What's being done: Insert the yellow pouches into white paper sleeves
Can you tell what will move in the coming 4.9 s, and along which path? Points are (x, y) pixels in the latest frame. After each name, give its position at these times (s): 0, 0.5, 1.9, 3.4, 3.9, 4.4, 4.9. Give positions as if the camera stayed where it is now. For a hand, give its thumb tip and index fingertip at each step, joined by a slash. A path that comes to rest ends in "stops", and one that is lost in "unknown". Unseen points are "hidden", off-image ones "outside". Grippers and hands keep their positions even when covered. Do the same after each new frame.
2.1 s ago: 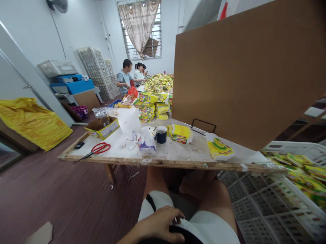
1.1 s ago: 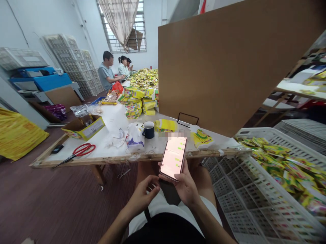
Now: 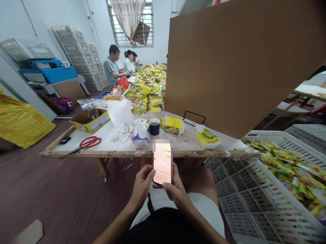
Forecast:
pink smartphone: (162, 163) (166, 165) (167, 166) (158, 169) (161, 169) (164, 168) (163, 168)
left hand: (156, 169)/(158, 171) (159, 172)/(163, 169) (161, 173)/(165, 171) (155, 169)/(155, 176) (155, 170)/(155, 177) (158, 173)/(162, 173) (159, 174)/(163, 172)
right hand: (163, 183)/(167, 160) (171, 170)/(167, 159) (173, 168)/(163, 166) (161, 187)/(157, 171) (163, 186)/(160, 170) (165, 179)/(161, 168) (164, 178)/(161, 168)

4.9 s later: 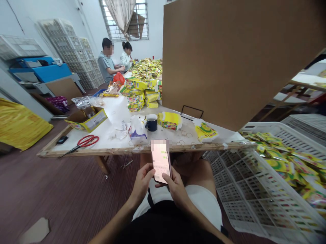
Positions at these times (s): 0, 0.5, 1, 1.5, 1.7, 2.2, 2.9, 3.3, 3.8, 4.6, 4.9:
left hand: (156, 169)/(160, 167) (159, 171)/(159, 169) (159, 171)/(159, 170) (159, 172)/(159, 170) (159, 171)/(159, 170) (159, 171)/(159, 170) (159, 171)/(159, 170) (158, 170)/(159, 170) (155, 169)/(158, 172) (161, 174)/(160, 170) (160, 171)/(159, 170)

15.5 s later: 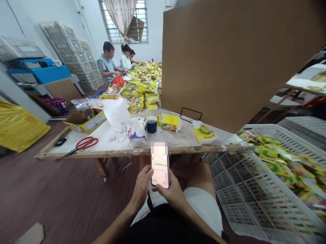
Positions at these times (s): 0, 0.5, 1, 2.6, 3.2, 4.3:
pink smartphone: (160, 167) (151, 168) (142, 171) (104, 144) stops
flat yellow printed sleeve with white flap: (205, 132) (205, 132) (205, 132) (205, 132) (204, 131) (158, 174)
left hand: (154, 168)/(159, 170) (152, 167)/(149, 158) unknown
right hand: (155, 186)/(157, 168) (149, 189)/(149, 163) (143, 195)/(137, 166) (208, 130)/(213, 129) (210, 133)/(214, 134) (163, 175)/(160, 178)

